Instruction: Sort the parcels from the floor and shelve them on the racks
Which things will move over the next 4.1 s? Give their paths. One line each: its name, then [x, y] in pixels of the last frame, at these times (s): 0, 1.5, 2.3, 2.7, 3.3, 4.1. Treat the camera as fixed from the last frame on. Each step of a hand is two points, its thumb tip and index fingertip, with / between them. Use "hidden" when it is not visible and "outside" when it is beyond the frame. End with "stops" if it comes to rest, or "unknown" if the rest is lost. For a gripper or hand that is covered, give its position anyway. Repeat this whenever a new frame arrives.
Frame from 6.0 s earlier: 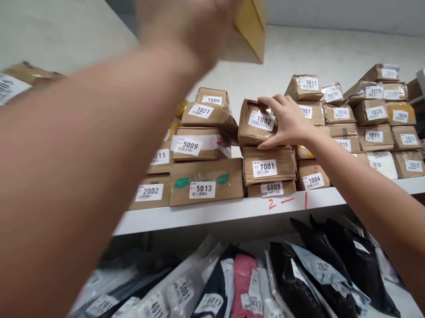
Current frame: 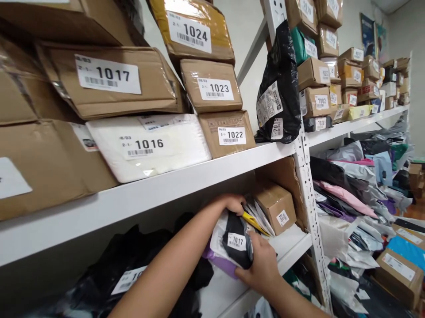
bunch of purple, black and yellow mailer bags: [236, 237] [243, 242] [242, 236] [239, 238] [244, 236] [248, 232]
black mailer bag labeled 1001: [133, 274] [133, 274] [133, 274] [155, 284] [144, 279] [144, 279]
left hand: [239, 214]/[245, 206] [265, 222]/[264, 229] [165, 234]/[159, 224] [157, 275]/[138, 272] [225, 234]/[211, 230] [230, 247]/[226, 235]
right hand: [240, 269]/[244, 234] [234, 269]/[252, 246] [244, 256]/[273, 222] [240, 256]/[264, 223] [249, 246]/[272, 215] [247, 247]/[267, 219]

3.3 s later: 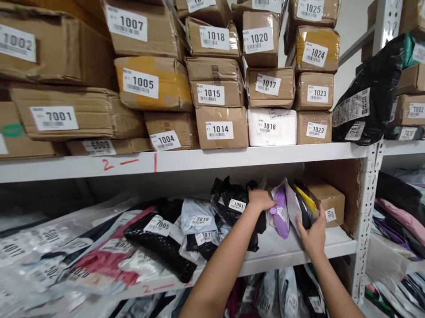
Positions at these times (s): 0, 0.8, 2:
left hand: [279, 201]/[268, 195] [279, 212]/[276, 204] [254, 213]/[254, 207]
right hand: [297, 216]/[319, 203] [296, 216]/[314, 204] [291, 226]/[316, 206]

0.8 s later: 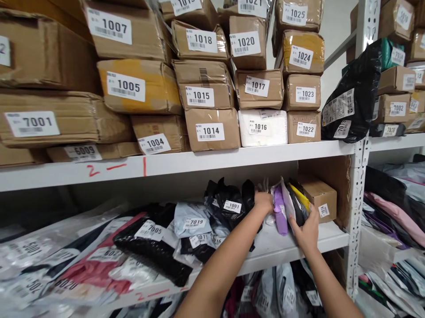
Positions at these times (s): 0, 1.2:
left hand: [274, 212]/[271, 204] [249, 214]/[249, 208]
right hand: [291, 214]/[308, 202] [286, 224]/[309, 204]

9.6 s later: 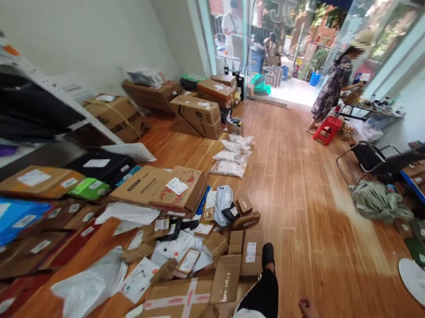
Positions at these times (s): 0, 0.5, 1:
right hand: [290, 300]/[297, 305] [290, 211]/[291, 210] [243, 197]/[239, 197]

